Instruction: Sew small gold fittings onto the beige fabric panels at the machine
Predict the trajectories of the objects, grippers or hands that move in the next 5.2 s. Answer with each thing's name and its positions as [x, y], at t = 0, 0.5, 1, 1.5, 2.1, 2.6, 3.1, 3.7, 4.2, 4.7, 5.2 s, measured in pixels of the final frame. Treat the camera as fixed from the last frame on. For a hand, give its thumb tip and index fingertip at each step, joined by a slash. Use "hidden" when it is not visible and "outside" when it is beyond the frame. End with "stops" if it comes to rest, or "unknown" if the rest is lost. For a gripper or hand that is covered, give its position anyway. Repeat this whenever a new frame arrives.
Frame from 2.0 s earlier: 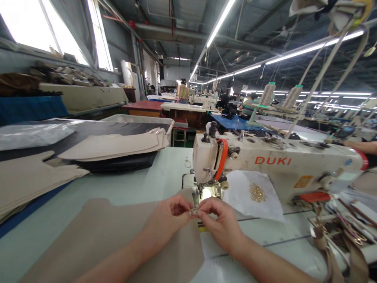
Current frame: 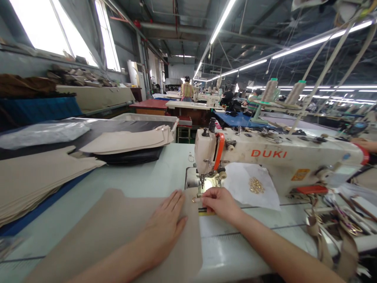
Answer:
beige fabric panel: [130, 230] [128, 234] [131, 232] [133, 230] [134, 225] [140, 221] [140, 220] [142, 219] [141, 220] [135, 228] [149, 213]
left hand: [184, 216]/[185, 197] [188, 202]/[191, 202] [190, 198]/[192, 204] [190, 199]/[192, 204] [192, 198]/[192, 205] [195, 196]/[196, 202] [194, 197]/[195, 201] [195, 196]/[196, 201] [196, 196]/[196, 202] [194, 198]/[198, 202] [201, 191]/[204, 195]
right hand: [202, 201]/[201, 203] [195, 200]/[195, 201] [194, 197]/[195, 200] [203, 223]/[202, 223] [198, 222]/[195, 223] [198, 221]/[196, 222] [198, 220]/[196, 222] [197, 221]/[196, 221] [197, 220]/[195, 221] [197, 210]/[197, 212] [205, 205]/[204, 205]

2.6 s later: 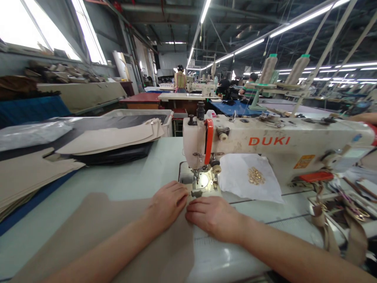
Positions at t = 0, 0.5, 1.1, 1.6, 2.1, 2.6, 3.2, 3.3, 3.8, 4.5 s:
beige fabric panel: [117, 234] [117, 232] [119, 231] [118, 233] [110, 243] [129, 223] [139, 205] [140, 205] [137, 208] [135, 212]
left hand: [187, 194]/[189, 200] [187, 195]/[188, 200] [188, 194]/[189, 200] [189, 194]/[189, 200] [186, 197]/[191, 201] [195, 189]/[198, 193] [197, 181]/[198, 185] [196, 180]/[198, 185] [197, 181]/[198, 185] [192, 184]/[198, 183]
right hand: [191, 222]/[189, 223] [191, 222]/[189, 223] [190, 223]/[189, 222] [191, 221]/[189, 222] [190, 210]/[190, 212] [199, 203]/[199, 203] [200, 194]/[198, 194] [200, 194]/[198, 193] [200, 194]/[198, 193] [200, 202]/[198, 202]

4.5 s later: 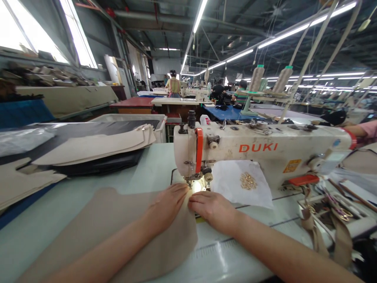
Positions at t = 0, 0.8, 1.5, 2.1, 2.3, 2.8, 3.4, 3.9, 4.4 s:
beige fabric panel: [123, 228] [126, 221] [122, 229] [113, 236] [78, 263] outside [95, 145] [99, 146] [99, 146]
beige fabric panel: [21, 179] [21, 179] [21, 179] [21, 179] [21, 179] [21, 179] [21, 179] outside hidden
left hand: [185, 194]/[192, 192] [187, 191]/[192, 190] [184, 194]/[190, 193] [165, 205]/[176, 193] [146, 235]/[156, 205] outside [109, 150]/[106, 142] outside unknown
right hand: [194, 212]/[191, 212] [194, 209]/[191, 207] [192, 211]/[186, 210] [182, 211]/[176, 215] [170, 220]/[162, 224] [165, 227]/[154, 209] [164, 227]/[153, 222] [166, 228]/[156, 225] [168, 230]/[161, 226]

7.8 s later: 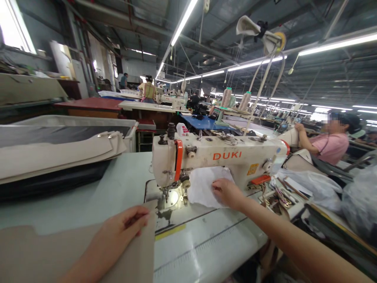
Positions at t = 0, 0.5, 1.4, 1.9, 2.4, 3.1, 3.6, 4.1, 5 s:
small gold ring: hidden hidden hidden [179, 204] [166, 212] [159, 215] [159, 216] [157, 216] [149, 220]
small beige fabric tab: [151, 206] [152, 205] [150, 207] [157, 216] [158, 215] [155, 215] [154, 219] [152, 219] [145, 220]
left hand: [148, 217]/[149, 217] [148, 215]/[150, 215] [150, 218]/[152, 219] [149, 221]/[152, 228] [150, 220]/[154, 227] [149, 219]/[155, 223] [153, 219]/[152, 227] [151, 217]/[149, 222] [150, 218]/[149, 217]
right hand: [215, 190]/[214, 193] [214, 188]/[214, 192] [218, 190]/[211, 187] [181, 207]/[184, 202] [168, 212]/[172, 208] [158, 213]/[162, 213] [158, 213]/[158, 214] [157, 214]/[157, 211] [151, 220]/[155, 218]

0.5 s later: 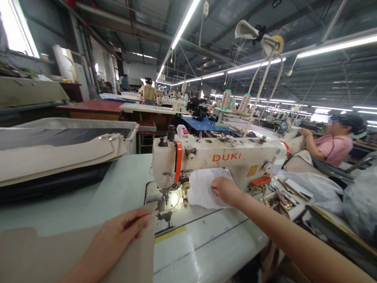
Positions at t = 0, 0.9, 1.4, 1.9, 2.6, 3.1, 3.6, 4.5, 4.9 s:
small gold ring: hidden hidden [179, 206] [166, 214] [159, 216] [159, 218] [156, 218] [149, 222] [150, 228]
small beige fabric tab: [152, 207] [150, 209] [156, 218] [158, 217] [155, 217] [154, 221] [152, 220] [145, 222] [145, 230]
left hand: [148, 217]/[150, 217] [149, 219]/[152, 221] [149, 223]/[152, 230] [150, 222]/[153, 229] [149, 221]/[155, 225] [153, 221]/[152, 229] [151, 219]/[148, 224] [150, 220]/[149, 219] [151, 228]/[148, 226]
right hand: [214, 189]/[214, 193] [217, 191]/[211, 189] [181, 209]/[183, 203] [168, 214]/[172, 210] [158, 214]/[162, 215] [157, 215]/[158, 216] [157, 216]/[157, 213] [150, 222]/[154, 219] [146, 230]/[154, 225]

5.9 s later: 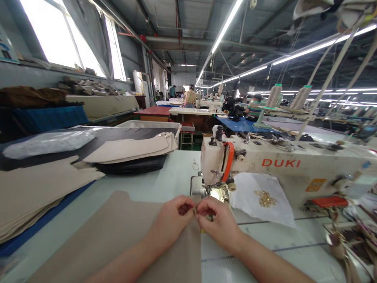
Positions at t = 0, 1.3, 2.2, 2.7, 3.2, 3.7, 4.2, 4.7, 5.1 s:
beige fabric panel: [127, 234] [127, 234] [127, 234] [127, 234] [127, 234] [125, 249] [126, 249] [129, 248] [129, 244]
left hand: [193, 211]/[196, 210] [200, 211]/[199, 213] [198, 213]/[200, 218] [195, 216]/[195, 222] [190, 212]/[194, 207] [191, 218]/[193, 202] [195, 211]/[198, 216] stops
right hand: [202, 218]/[199, 217] [204, 212]/[202, 216] [201, 213]/[200, 214] [204, 213]/[203, 217] [205, 212]/[204, 218] [200, 210]/[201, 213] [200, 210]/[203, 214] [211, 230]/[211, 235] [203, 237]/[202, 236]

